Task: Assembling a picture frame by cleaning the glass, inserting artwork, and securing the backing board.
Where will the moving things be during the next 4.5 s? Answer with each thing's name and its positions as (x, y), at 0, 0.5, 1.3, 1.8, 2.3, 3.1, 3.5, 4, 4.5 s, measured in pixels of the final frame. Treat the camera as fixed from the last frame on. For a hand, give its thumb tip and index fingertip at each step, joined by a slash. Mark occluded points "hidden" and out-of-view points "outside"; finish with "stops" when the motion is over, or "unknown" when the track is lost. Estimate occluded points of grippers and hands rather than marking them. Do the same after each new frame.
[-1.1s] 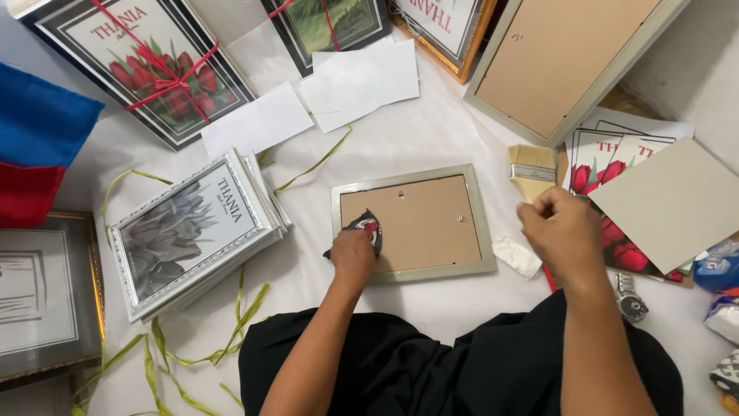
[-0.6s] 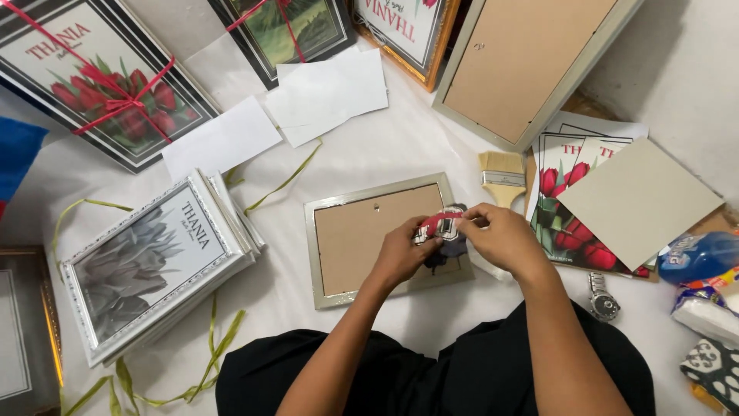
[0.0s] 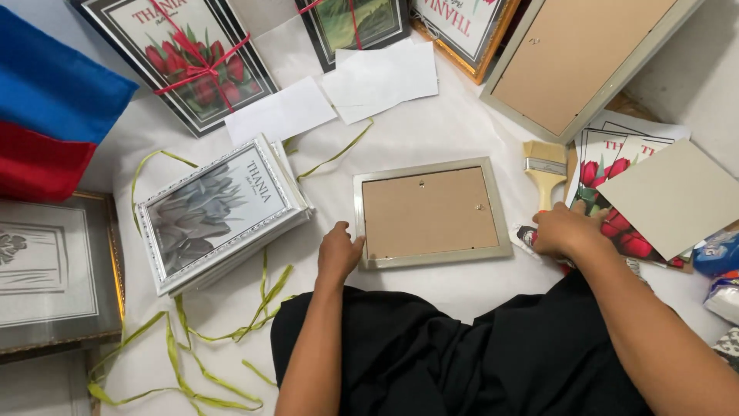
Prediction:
silver picture frame with brown backing board: (430, 213) (423, 219) (425, 170) (435, 204) (434, 214) (433, 224) stops
dark cloth with red and white print: (536, 243) (554, 241) stops
wooden paintbrush with orange tip: (545, 174) (545, 174) (545, 174) (545, 174) (539, 175) (545, 157) (502, 176) (416, 259) (496, 223)
left hand: (363, 239)/(346, 229) (370, 247)/(353, 253) (329, 193)/(337, 175) (353, 213)/(349, 228) (370, 252)/(363, 254) (384, 249)/(350, 225) stops
right hand: (541, 243)/(536, 228) (476, 245)/(504, 233) (509, 153)/(509, 147) (510, 197)/(520, 199) (516, 213)/(526, 209) (541, 176)/(537, 167) (502, 171)/(503, 170) (424, 252)/(423, 249) (488, 210)/(500, 226)

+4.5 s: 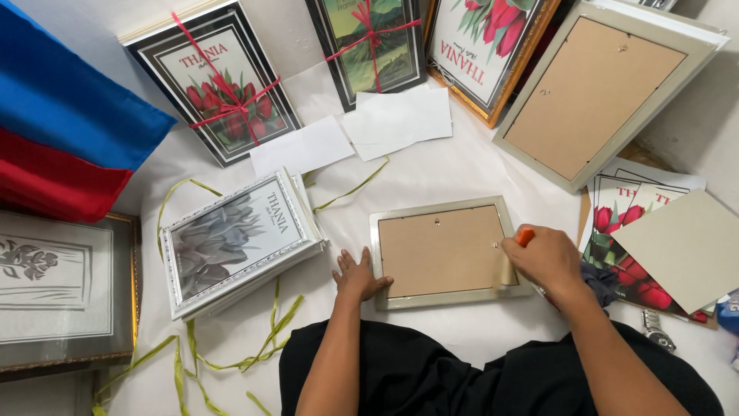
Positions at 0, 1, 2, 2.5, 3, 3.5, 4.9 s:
wooden paintbrush with orange tip: (513, 255) (431, 276) (385, 219) (490, 196) (518, 261) (496, 229) (550, 222)
left hand: (392, 277)/(365, 249) (404, 289)/(363, 248) (383, 275)/(369, 252) (379, 273)/(367, 252) (378, 271)/(367, 250) (380, 271)/(367, 249) (393, 265)/(373, 262)
right hand: (504, 242)/(516, 259) (442, 269)/(441, 267) (388, 214)/(391, 221) (495, 185)/(499, 190) (513, 250)/(518, 255) (498, 245)/(492, 238) (503, 249)/(529, 246)

